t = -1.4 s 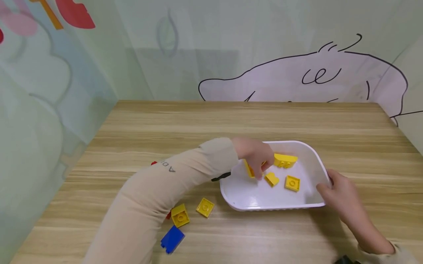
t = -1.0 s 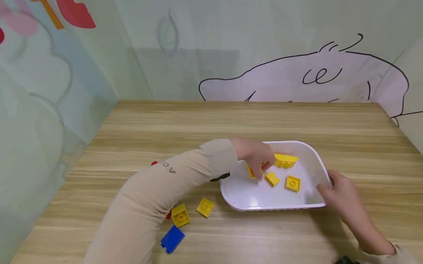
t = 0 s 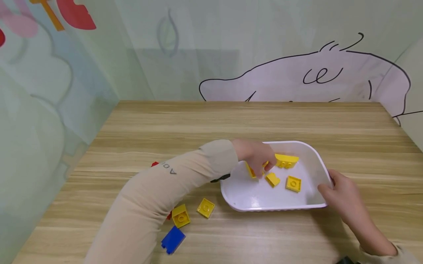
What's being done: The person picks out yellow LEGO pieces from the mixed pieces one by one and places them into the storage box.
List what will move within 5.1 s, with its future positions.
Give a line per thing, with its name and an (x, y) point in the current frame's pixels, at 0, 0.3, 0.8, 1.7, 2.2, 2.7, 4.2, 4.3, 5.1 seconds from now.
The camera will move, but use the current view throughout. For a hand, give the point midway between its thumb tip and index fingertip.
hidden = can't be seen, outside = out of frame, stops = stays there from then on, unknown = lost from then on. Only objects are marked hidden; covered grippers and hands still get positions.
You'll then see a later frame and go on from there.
flat square yellow LEGO plate: (206, 208) (206, 208) (206, 208) (206, 208) (206, 208) (206, 208) (205, 204) (204, 204) (202, 196)
left hand: (255, 173) (254, 174) (252, 174) (247, 177) (240, 178) (219, 178) (202, 207) (200, 207) (197, 200)

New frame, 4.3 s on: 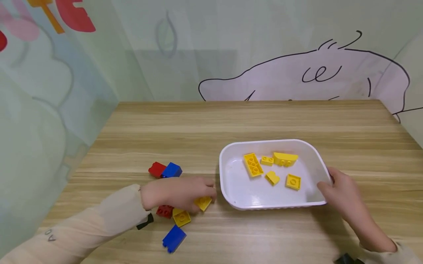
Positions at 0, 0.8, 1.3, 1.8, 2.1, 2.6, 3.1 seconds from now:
flat square yellow LEGO plate: (204, 203) (201, 195) (204, 192) (215, 188) (229, 186) (251, 187) hidden
left hand: (200, 206) (197, 199) (201, 195) (211, 193) (221, 190) (241, 190) unknown

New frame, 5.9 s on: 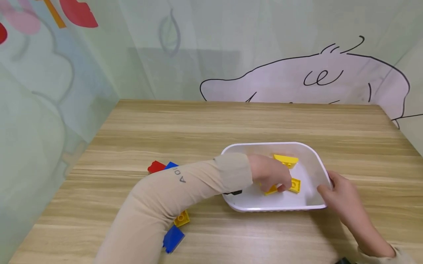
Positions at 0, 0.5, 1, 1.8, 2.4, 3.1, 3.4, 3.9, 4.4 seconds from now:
tall square yellow LEGO brick: (181, 219) (181, 219) (181, 219) (181, 219) (181, 219) (181, 219) (182, 218) (183, 218) (191, 207)
left hand: (263, 189) (260, 186) (253, 186) (211, 179) (182, 205) (179, 221) (179, 221) (179, 219) (186, 209)

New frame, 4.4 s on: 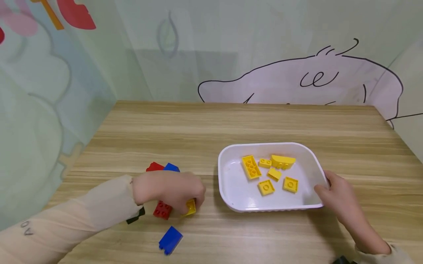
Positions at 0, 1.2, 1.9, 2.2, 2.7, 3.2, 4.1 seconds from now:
tall square yellow LEGO brick: (190, 208) (220, 184) (228, 182) (233, 181) (233, 188) stops
left hand: (185, 210) (215, 187) (224, 184) (228, 184) (227, 189) (228, 192) unknown

